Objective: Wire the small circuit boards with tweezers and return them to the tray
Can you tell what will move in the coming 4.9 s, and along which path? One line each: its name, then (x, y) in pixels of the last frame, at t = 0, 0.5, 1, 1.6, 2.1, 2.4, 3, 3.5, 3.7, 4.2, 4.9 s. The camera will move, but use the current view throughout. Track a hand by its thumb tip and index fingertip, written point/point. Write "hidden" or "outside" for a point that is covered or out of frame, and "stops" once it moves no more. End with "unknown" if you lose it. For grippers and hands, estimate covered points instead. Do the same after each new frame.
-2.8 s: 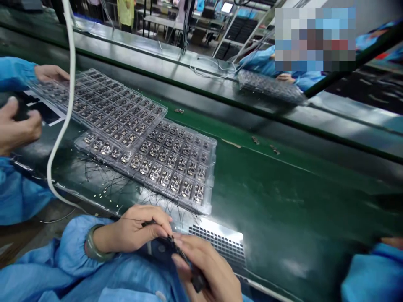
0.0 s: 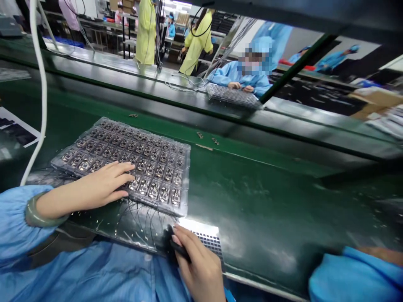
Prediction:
black tweezers: (179, 247) (178, 245) (181, 248) (191, 243) (200, 235) (216, 227) (211, 222) (208, 219) (216, 226) (207, 257) (201, 254)
small circuit board with wire: (133, 116) (133, 116) (133, 116) (133, 116) (133, 116) (133, 116) (114, 105) (124, 95) (155, 125) (189, 270) (176, 244)
left hand: (126, 190)/(134, 179) (141, 150)/(142, 142) (152, 144)/(150, 140) (139, 163)/(142, 152) (148, 213)/(158, 201) (141, 191)/(151, 173) (117, 111)/(116, 108) (123, 97)/(124, 98) (143, 125)/(149, 126) (171, 241)/(184, 234) (162, 232)/(165, 233)
right hand: (180, 242)/(171, 232) (180, 239)/(170, 231) (181, 240)/(173, 233) (183, 237)/(175, 232) (186, 229)/(179, 228) (196, 221)/(190, 222) unknown

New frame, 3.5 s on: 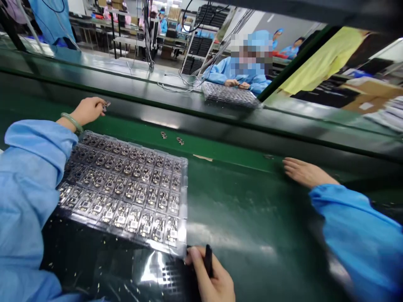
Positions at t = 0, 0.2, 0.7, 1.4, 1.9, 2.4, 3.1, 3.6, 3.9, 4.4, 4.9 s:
black tweezers: (208, 260) (219, 273) outside outside outside outside (191, 284) stops
small circuit board with wire: (106, 107) (135, 153) hidden outside outside outside outside outside outside outside outside
left hand: (106, 109)/(108, 109) (125, 147)/(134, 146) outside outside/(153, 301) (140, 294)/(144, 296) outside outside outside stops
right hand: (192, 251)/(189, 262) (201, 259)/(194, 267) outside outside outside (251, 300)/(213, 299) (170, 270)/(174, 270) stops

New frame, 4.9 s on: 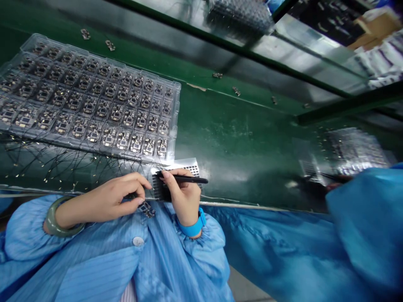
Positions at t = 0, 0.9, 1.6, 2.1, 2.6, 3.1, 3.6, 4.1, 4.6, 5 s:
black tweezers: (182, 178) (193, 186) (181, 180) (181, 186) (196, 188) (179, 180) (178, 180) (179, 181) (177, 182) (176, 187)
small circuit board with wire: (146, 209) (148, 192) (147, 186) (147, 184) (150, 186) (147, 186) stops
left hand: (141, 198)/(142, 204) (141, 180)/(144, 184) (143, 177)/(140, 182) (143, 176)/(141, 181) (142, 177)/(143, 181) (143, 178)/(141, 182) (143, 176)/(140, 181) stops
right hand: (166, 172)/(166, 173) (183, 178)/(182, 179) (164, 172)/(165, 173) (158, 179)/(161, 177) (198, 182)/(181, 175) (173, 172)/(172, 174) (174, 171)/(172, 173) (174, 173)/(173, 174) (170, 174)/(169, 175) (165, 179)/(164, 178)

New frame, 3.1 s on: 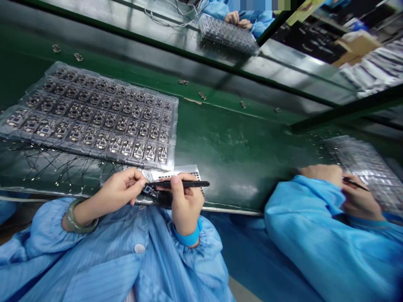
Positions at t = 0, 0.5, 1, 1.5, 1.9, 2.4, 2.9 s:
black tweezers: (179, 184) (178, 183) (179, 184) (177, 185) (177, 189) (191, 189) (168, 205)
left hand: (146, 182)/(144, 186) (146, 180)/(143, 185) (146, 181)/(142, 185) (146, 180)/(143, 184) (145, 180)/(142, 184) (143, 180)/(142, 183) (143, 188)/(137, 193)
right hand: (174, 176)/(173, 178) (174, 175)/(173, 177) (175, 176)/(173, 178) (171, 178)/(170, 179) (166, 182)/(166, 181) (200, 184)/(181, 181) (154, 195)/(152, 198)

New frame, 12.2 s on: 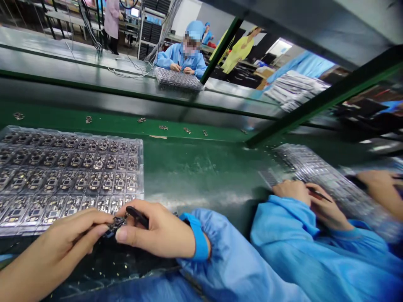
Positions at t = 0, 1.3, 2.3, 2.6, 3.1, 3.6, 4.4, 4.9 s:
black tweezers: (137, 216) (167, 252) (169, 245) (160, 243) (160, 241) (163, 242) (154, 251) (159, 269)
small circuit board with wire: (115, 225) (134, 244) (127, 287) (126, 285) (126, 281) (124, 271) (124, 269) (124, 266)
left hand: (103, 231)/(114, 222) (121, 240)/(123, 243) (114, 275)/(118, 289) (114, 273)/(116, 287) (114, 270)/(115, 283) (115, 261)/(113, 272) (115, 261)/(115, 270) (115, 259)/(116, 268)
right hand: (113, 236)/(114, 222) (141, 241)/(141, 242) (150, 241)/(157, 237) (142, 240)/(146, 238) (141, 238)/(147, 237) (146, 236)/(152, 237) (135, 250)/(140, 247) (138, 262)/(136, 259)

